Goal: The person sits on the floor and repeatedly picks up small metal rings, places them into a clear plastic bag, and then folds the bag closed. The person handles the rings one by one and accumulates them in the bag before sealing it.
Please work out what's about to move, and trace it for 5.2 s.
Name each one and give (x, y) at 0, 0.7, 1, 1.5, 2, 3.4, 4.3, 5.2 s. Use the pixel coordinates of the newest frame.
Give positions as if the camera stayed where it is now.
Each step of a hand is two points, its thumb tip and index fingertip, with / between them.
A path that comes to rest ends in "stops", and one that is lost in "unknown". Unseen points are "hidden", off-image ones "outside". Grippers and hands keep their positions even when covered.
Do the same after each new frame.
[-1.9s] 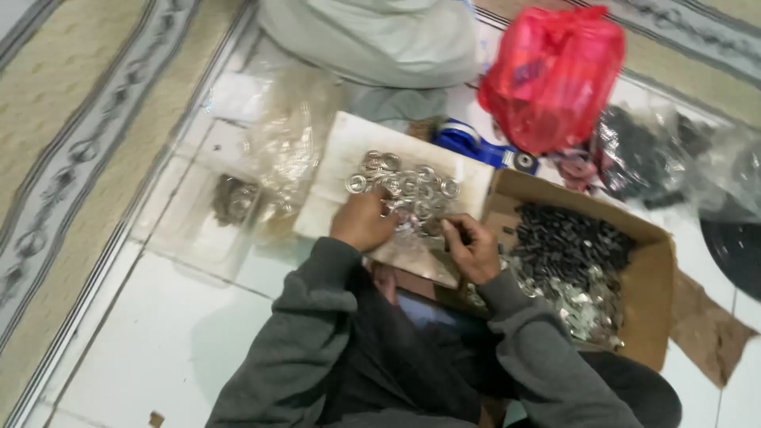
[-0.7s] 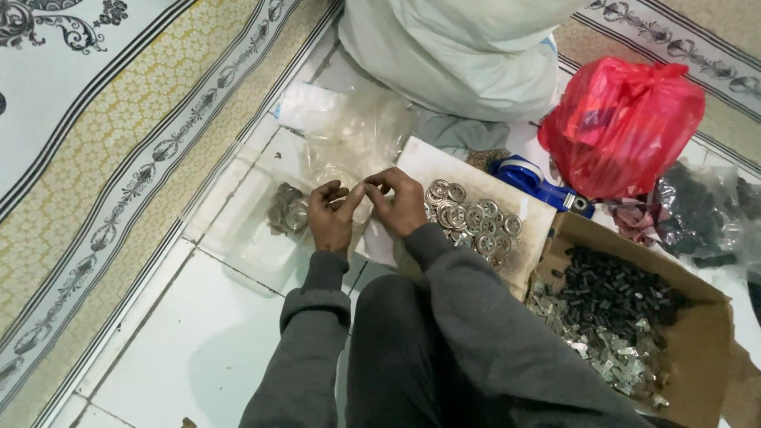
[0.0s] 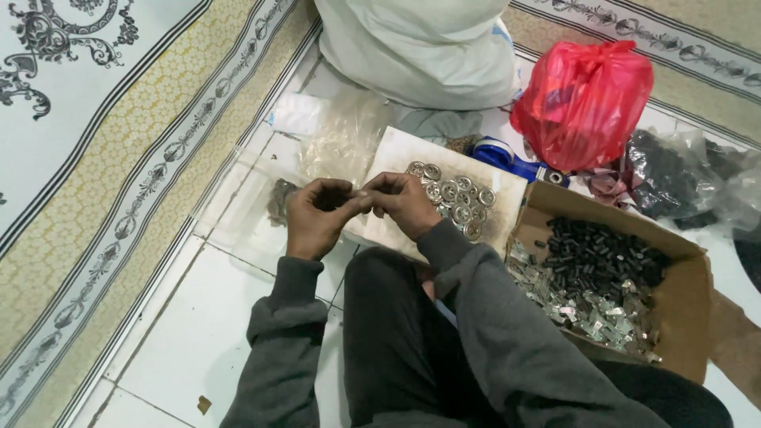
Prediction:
clear plastic bag: (353, 176) (407, 178) (413, 172) (405, 172) (394, 174) (392, 180) (393, 184) (397, 184)
handful of metal rings: hidden hidden hidden (461, 195) (464, 199) (511, 183) (465, 182) (451, 197)
left hand: (370, 197)/(353, 188) (393, 176)/(397, 168) (420, 191)/(426, 196) (421, 190)/(425, 180) (437, 194)/(440, 181) (445, 194)/(450, 182) (451, 202)/(454, 183) (446, 197)/(452, 184)
right hand: (362, 196)/(361, 190) (414, 185)/(421, 173) (433, 199)/(430, 194) (430, 218)/(462, 165) (455, 185)/(456, 183) (537, 157)/(522, 177) (475, 160)/(473, 180) (454, 201)/(453, 191)

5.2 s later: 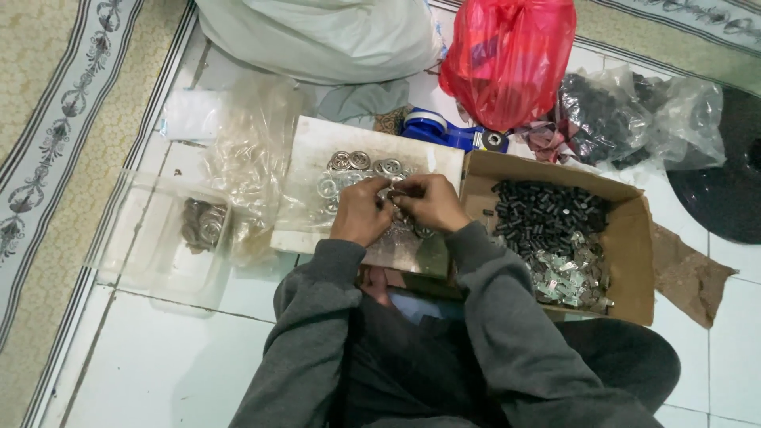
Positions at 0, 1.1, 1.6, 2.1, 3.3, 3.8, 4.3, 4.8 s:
clear plastic bag: (327, 193) (312, 156) (330, 186) (333, 189) stops
handful of metal rings: (391, 196) hidden (290, 187) (290, 186) (291, 189) (292, 187) (295, 191) (296, 193)
handful of metal rings: hidden hidden (415, 203) (412, 189) (441, 198) (423, 218) stops
left hand: (385, 199)/(390, 183) (278, 164)/(286, 136) (393, 205)/(393, 181) (407, 219)/(409, 204) (403, 226)/(411, 201) (402, 221)/(401, 211) (401, 216)/(401, 211) (401, 213)/(399, 210)
right hand: (395, 201)/(392, 188) (329, 154)/(341, 167) (399, 214)/(420, 172) (410, 202)/(406, 170) (449, 164)/(440, 179) (413, 202)/(410, 200) stops

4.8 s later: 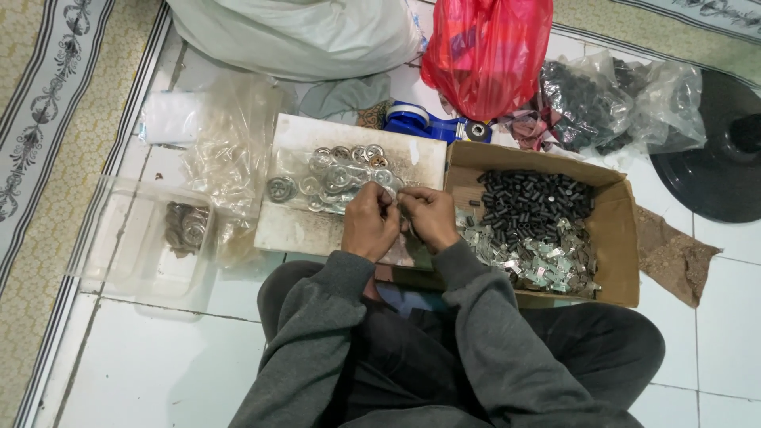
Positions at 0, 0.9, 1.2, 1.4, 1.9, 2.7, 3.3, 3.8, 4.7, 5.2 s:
handful of metal rings: (407, 209) (415, 206) (409, 206) (411, 214) (423, 212) (414, 201) stops
right hand: (397, 197)/(399, 193) (406, 208)/(408, 206) (393, 206)/(399, 209) (404, 200)/(401, 197) (418, 204)/(417, 191) (415, 195)/(423, 187) (401, 199)/(429, 185) (430, 179)/(422, 188) (424, 203)/(416, 185) (411, 212)/(414, 199)

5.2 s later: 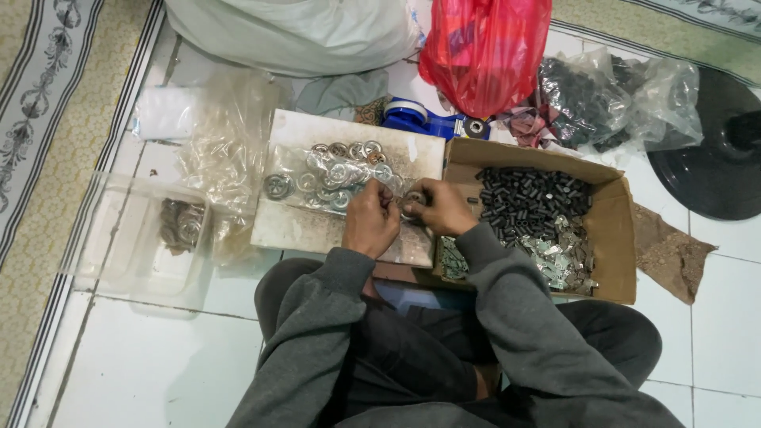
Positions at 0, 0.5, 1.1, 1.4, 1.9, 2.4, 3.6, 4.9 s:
clear plastic bag: (321, 182) (322, 183) (306, 137) (269, 143) (255, 138) (279, 138) (341, 164) (349, 168)
handful of metal rings: hidden hidden hidden hidden hidden (370, 156) (378, 166) (387, 161)
left hand: (390, 204)/(388, 197) (388, 199)/(385, 193) (295, 103)/(291, 108) (245, 122)/(261, 113) (218, 126)/(227, 133) (265, 141)/(274, 114) (318, 169)/(329, 140) (338, 182)/(343, 151)
right hand: (406, 209)/(409, 196) (392, 201)/(386, 187) (320, 140)/(327, 141) (302, 164)/(289, 147) (296, 145)/(237, 102) (350, 173)/(375, 125) (370, 157)/(365, 151) (382, 157)/(383, 166)

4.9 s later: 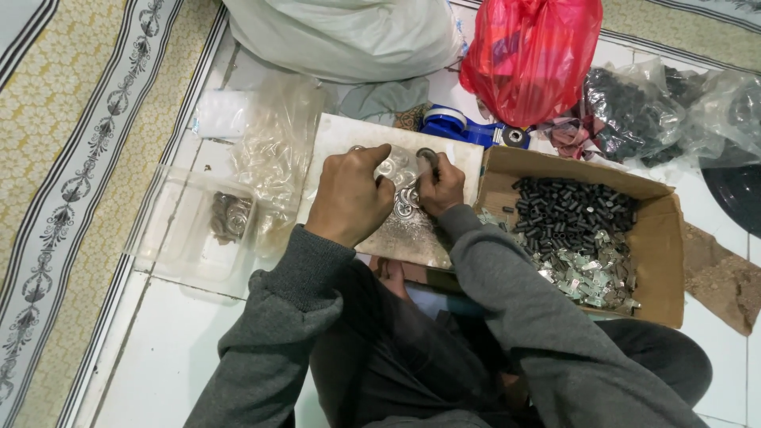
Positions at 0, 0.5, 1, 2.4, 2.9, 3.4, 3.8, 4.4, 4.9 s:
clear plastic bag: (394, 166) (393, 167) (404, 175) (404, 176) (407, 175) (378, 161) (361, 155) (393, 167) (401, 170)
handful of metal rings: (427, 163) (442, 158) (463, 169) (414, 174) hidden hidden hidden hidden hidden
handful of metal rings: hidden hidden hidden hidden hidden (417, 188) (399, 185) (413, 187) (436, 180)
left hand: (382, 180)/(388, 151) (380, 180)/(388, 151) (395, 193)/(402, 160) (406, 196)/(407, 159) (404, 195)/(405, 160) (365, 173)/(367, 138) (341, 164)/(345, 129) (374, 178)/(378, 144) (384, 184)/(389, 151)
right hand: (422, 159)/(423, 168) (444, 150)/(440, 157) (488, 130)/(475, 147) (450, 133)/(444, 154) (443, 135)/(443, 158) (432, 172)/(445, 157) (375, 193)/(403, 150) (403, 179)/(413, 177) (451, 151)/(442, 172)

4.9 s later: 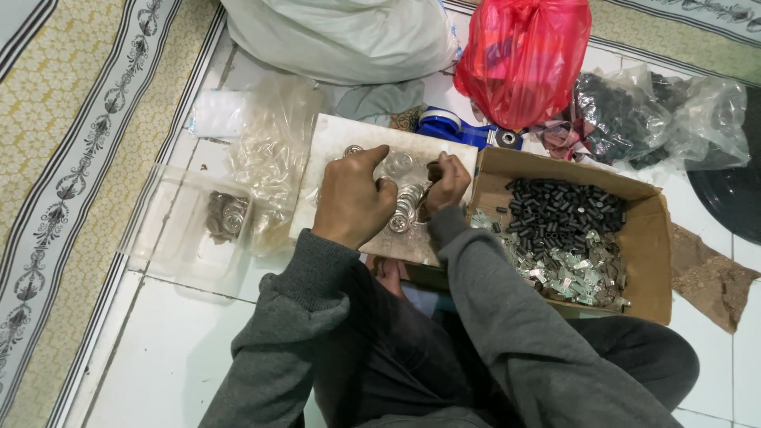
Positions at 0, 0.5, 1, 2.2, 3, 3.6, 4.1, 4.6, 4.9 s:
clear plastic bag: (400, 169) (403, 169) (409, 175) (400, 172) (397, 165) (330, 150) (372, 153) (408, 176) (413, 180)
handful of metal rings: (433, 181) (446, 177) (479, 152) (425, 168) hidden hidden hidden hidden hidden
handful of metal rings: hidden hidden hidden hidden (406, 207) (390, 196) (409, 191) (435, 191) (443, 190)
left hand: (383, 182)/(387, 150) (386, 185)/(394, 152) (397, 191)/(402, 155) (399, 188)/(399, 149) (387, 180)/(387, 144) (303, 142)/(307, 107) (357, 162)/(363, 129) (394, 188)/(401, 155) (404, 197)/(409, 161)
right hand: (447, 152)/(438, 173) (468, 145)/(460, 164) (515, 113)/(494, 131) (438, 129)/(427, 124) (481, 152)/(444, 107) (378, 208)/(399, 175) (407, 182)/(413, 182) (429, 171)/(428, 179) (457, 153)/(439, 163)

